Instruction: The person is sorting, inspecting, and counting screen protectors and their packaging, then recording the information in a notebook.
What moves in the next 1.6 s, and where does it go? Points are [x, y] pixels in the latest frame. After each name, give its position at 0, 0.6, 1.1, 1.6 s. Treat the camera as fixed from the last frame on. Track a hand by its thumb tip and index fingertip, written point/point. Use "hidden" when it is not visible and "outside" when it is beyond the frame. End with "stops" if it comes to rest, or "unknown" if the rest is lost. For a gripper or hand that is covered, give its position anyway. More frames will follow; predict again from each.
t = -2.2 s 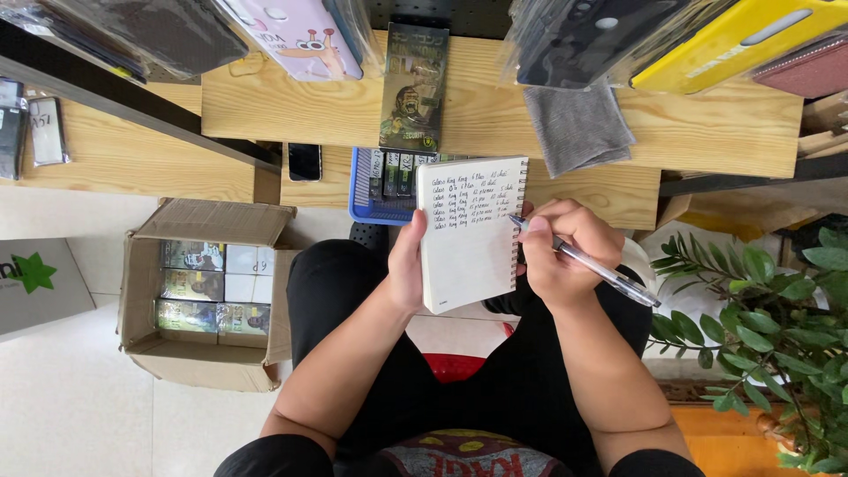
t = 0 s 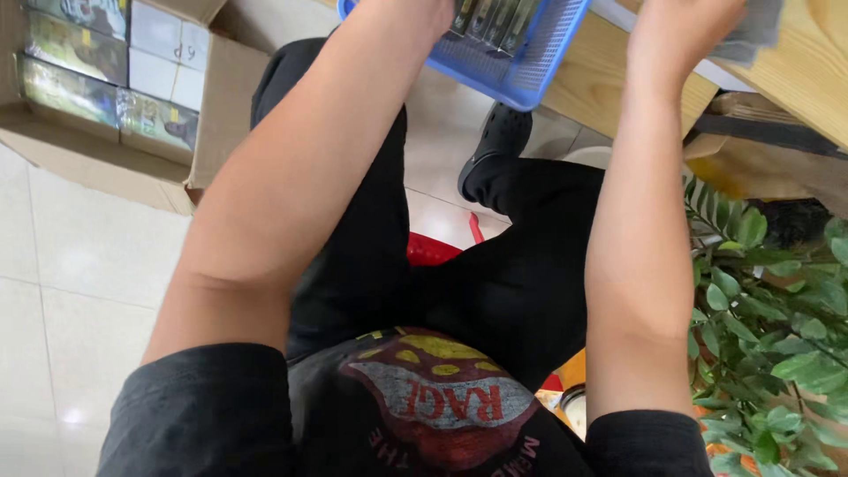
green illustrated screen protector box: hidden [250, 79] [130, 188] [151, 192]
left hand: [467, 17]/outside [233, 113]/[229, 72] [163, 211]/[157, 219] [181, 214]/[179, 216]

